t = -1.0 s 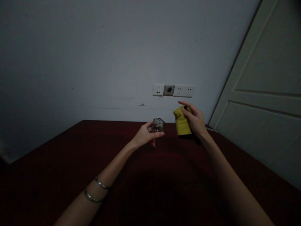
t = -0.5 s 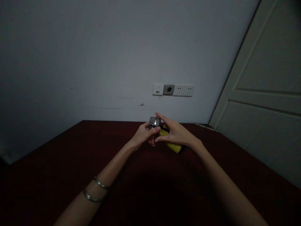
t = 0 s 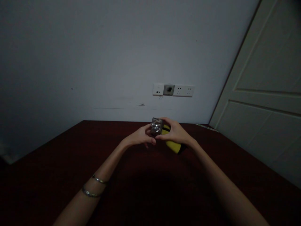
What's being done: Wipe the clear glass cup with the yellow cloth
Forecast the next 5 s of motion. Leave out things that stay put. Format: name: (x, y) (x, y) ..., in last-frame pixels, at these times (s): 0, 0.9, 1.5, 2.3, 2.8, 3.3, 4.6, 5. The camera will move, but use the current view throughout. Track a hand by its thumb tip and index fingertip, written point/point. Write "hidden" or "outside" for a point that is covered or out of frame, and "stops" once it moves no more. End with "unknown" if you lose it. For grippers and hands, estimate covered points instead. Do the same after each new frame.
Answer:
clear glass cup: (157, 126) (151, 127) (153, 129) (153, 131) (153, 129) stops
yellow cloth with black trim: (173, 143) (178, 143) (174, 125) (160, 128) (158, 124) (157, 122) (163, 127) (157, 123)
left hand: (157, 143)/(158, 126) (158, 141)/(153, 120) (162, 142)/(155, 121) (159, 143)/(155, 120) (159, 140)/(156, 118) (160, 138)/(155, 118) (163, 141)/(158, 121) unknown
right hand: (157, 138)/(156, 120) (160, 132)/(158, 125) (170, 118)/(171, 110) (156, 128)/(153, 122) (155, 128)/(151, 121) (156, 128)/(151, 122) (160, 120)/(158, 116) (157, 129)/(152, 123)

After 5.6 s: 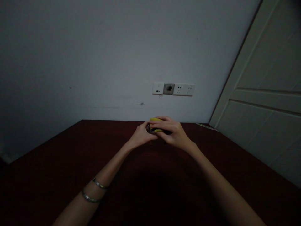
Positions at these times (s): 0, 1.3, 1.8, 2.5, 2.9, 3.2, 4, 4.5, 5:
clear glass cup: (150, 127) (156, 127) (155, 127) (155, 126) (152, 124) (153, 125) (153, 129) stops
yellow cloth with black trim: (157, 125) (165, 128) (164, 129) (171, 126) (178, 138) (172, 141) (172, 145) (175, 143) (168, 126)
left hand: (158, 137)/(157, 126) (163, 135)/(158, 126) (162, 133)/(157, 126) (160, 132)/(157, 128) (158, 126)/(155, 129) (158, 126)/(156, 130) (156, 147)/(155, 116) (158, 143)/(153, 118) (158, 144)/(153, 119)
right hand: (156, 131)/(149, 126) (161, 122)/(158, 117) (161, 123)/(157, 117) (172, 113)/(170, 111) (164, 125)/(164, 119) (155, 139)/(155, 115) (155, 135)/(152, 125) (160, 138)/(157, 121) (167, 121)/(172, 114)

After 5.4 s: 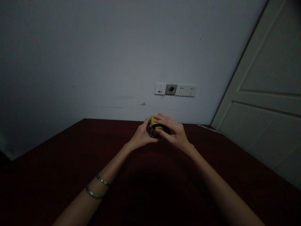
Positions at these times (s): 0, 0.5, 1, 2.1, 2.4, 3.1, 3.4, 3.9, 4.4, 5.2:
yellow cloth with black trim: (157, 124) (156, 122) (159, 122) (163, 126) (157, 122) (159, 125) (164, 125) (159, 123) (158, 122) (165, 130)
left hand: (161, 140)/(156, 118) (160, 139)/(157, 120) (160, 138)/(156, 118) (162, 141)/(157, 119) (160, 134)/(154, 119) (162, 136)/(157, 124) (164, 136)/(158, 125) (163, 137)/(159, 123) (162, 135)/(157, 124) (163, 130)/(161, 130)
right hand: (158, 131)/(155, 121) (156, 131)/(152, 122) (160, 124)/(157, 117) (161, 122)/(158, 117) (157, 127)/(155, 121) (161, 132)/(157, 126) (162, 125)/(160, 118) (158, 128)/(155, 120) (159, 127)/(157, 120) (160, 141)/(158, 115)

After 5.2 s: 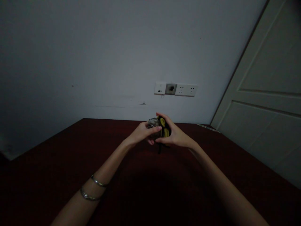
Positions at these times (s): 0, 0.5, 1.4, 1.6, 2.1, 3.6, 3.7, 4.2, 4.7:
clear glass cup: (153, 124) (156, 127) (152, 127) (152, 126) (154, 127) (152, 131) (156, 130) (152, 127) (150, 125)
yellow cloth with black trim: (164, 129) (166, 134) (165, 135) (166, 131) (162, 127) (155, 125) (160, 122) stops
left hand: (162, 129)/(160, 129) (159, 133)/(159, 122) (160, 140)/(153, 117) (161, 137)/(154, 120) (162, 138)/(155, 119) (159, 138)/(159, 122) (160, 139)/(160, 122) (160, 137)/(157, 120) (159, 135)/(157, 121)
right hand: (159, 140)/(157, 113) (156, 139)/(156, 119) (158, 124)/(156, 117) (163, 118)/(163, 110) (161, 121)/(158, 116) (153, 129)/(148, 122) (156, 124)/(152, 119) (156, 127)/(152, 119) (155, 128)/(151, 121)

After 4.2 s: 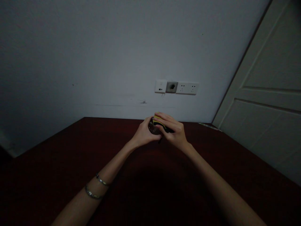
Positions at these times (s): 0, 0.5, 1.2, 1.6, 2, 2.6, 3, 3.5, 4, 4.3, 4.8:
yellow cloth with black trim: (160, 123) (160, 122) (164, 122) (155, 123) (162, 121) (161, 119) (168, 127) (165, 127) (165, 131) stops
left hand: (162, 136)/(159, 119) (161, 134)/(159, 120) (164, 136)/(161, 122) (160, 135)/(159, 125) (163, 131)/(159, 120) (163, 131)/(159, 119) (165, 133)/(162, 122) (162, 126)/(161, 125) (158, 140)/(161, 128) (160, 144)/(156, 116) (160, 138)/(154, 119)
right hand: (158, 126)/(153, 118) (157, 127)/(153, 120) (159, 124)/(154, 117) (154, 132)/(146, 127) (159, 124)/(157, 117) (159, 128)/(157, 119) (166, 122)/(161, 113) (155, 139)/(158, 111) (156, 136)/(159, 114) (156, 131)/(159, 113) (154, 129)/(158, 112)

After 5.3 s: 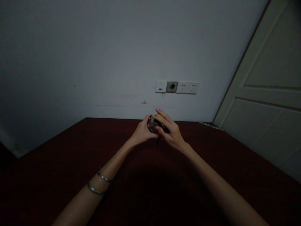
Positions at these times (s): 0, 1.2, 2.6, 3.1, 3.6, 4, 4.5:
yellow cloth with black trim: (162, 122) (161, 121) (169, 129) (165, 119) (168, 129) stops
left hand: (162, 135)/(157, 118) (163, 139)/(161, 124) (166, 138)/(160, 118) (164, 134)/(160, 119) (166, 132)/(161, 119) (166, 130)/(160, 120) (165, 129)/(160, 120)
right hand: (156, 128)/(153, 117) (156, 126)/(151, 123) (161, 119)/(156, 115) (160, 121)/(154, 118) (163, 117)/(159, 114) stops

